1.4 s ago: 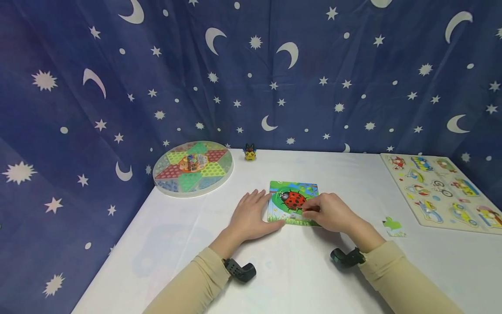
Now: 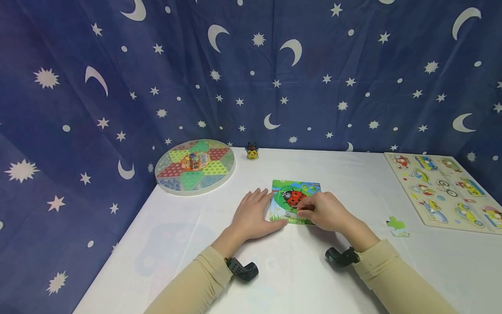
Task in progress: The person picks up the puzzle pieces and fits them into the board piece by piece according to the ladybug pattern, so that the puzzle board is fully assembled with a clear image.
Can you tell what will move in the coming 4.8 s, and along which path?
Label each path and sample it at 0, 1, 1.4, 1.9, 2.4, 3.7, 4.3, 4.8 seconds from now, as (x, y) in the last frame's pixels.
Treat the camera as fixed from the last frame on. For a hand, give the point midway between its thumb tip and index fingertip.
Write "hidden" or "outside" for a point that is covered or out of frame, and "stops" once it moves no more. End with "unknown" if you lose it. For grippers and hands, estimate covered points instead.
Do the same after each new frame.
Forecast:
right hand: (297, 214) (295, 215) (306, 217) (332, 217) (354, 219) (389, 226) (389, 225) (384, 225)

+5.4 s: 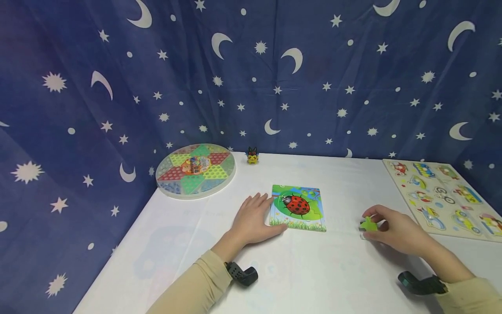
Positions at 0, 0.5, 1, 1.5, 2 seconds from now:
green jigsaw piece with leaf and grass: (369, 226) (351, 223) (334, 218) (322, 216) (314, 215)
right hand: (362, 227) (346, 224) (330, 219) (317, 217) (310, 216)

